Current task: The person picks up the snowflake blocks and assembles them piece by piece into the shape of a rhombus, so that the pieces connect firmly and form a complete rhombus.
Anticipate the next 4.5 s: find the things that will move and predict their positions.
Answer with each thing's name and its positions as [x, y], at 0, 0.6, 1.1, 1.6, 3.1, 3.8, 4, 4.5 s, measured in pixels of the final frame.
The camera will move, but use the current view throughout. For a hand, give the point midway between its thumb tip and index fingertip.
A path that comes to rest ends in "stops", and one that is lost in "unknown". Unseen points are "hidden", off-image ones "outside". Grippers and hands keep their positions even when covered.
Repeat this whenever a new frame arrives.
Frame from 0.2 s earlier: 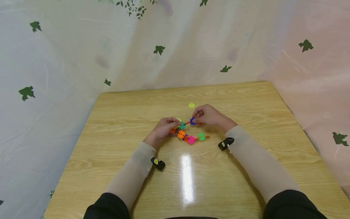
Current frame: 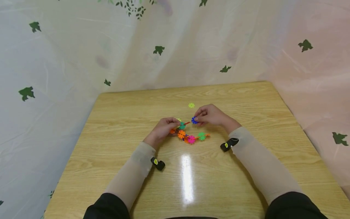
multicolored snowflake block assembly: [188, 135] [189, 135] [183, 138] [180, 140] [185, 139] stops
blue snowflake block: [195, 120] [192, 122] [186, 127] stops
yellow snowflake block: [179, 120] [179, 120] [179, 120] [179, 122] [191, 124] stops
right hand: [196, 119] [193, 121] [186, 124] [181, 121] [194, 126] [192, 127] [195, 119] [193, 104]

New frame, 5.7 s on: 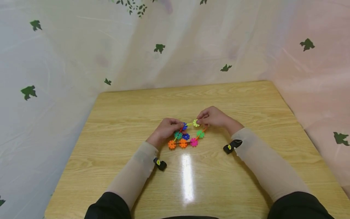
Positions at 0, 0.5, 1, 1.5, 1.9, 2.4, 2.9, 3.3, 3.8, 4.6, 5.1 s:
blue snowflake block: [184, 127] [184, 127] [184, 128] [180, 130] [179, 131] [179, 128] [179, 129] [179, 129] [179, 129] [180, 129] [174, 133]
yellow snowflake block: [189, 124] [189, 125] [188, 126] [185, 128] [183, 129] [184, 127] [183, 127] [183, 126] [183, 126] [183, 126] hidden
yellow snowflake block: [196, 123] [194, 123] [193, 124] [190, 127] [189, 128] [189, 126] [188, 126] [189, 125] [188, 125] [188, 125] [183, 126]
blue snowflake block: [186, 136] [186, 136] [186, 136] [186, 136] [186, 136] [192, 128] [192, 128] [195, 121] [195, 122] [193, 121] [187, 122]
right hand: [197, 121] [195, 122] [194, 123] [193, 124] [186, 133] [195, 126] [193, 127] [195, 123] [195, 123] [192, 124] [187, 122]

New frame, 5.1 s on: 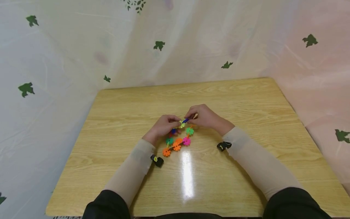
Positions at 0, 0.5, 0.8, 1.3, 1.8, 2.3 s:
orange snowflake block: [179, 141] [179, 141] [177, 137] [186, 130] [193, 123] [191, 127]
right hand: [187, 120] [182, 129] [179, 135] [187, 127] [193, 121] [192, 122]

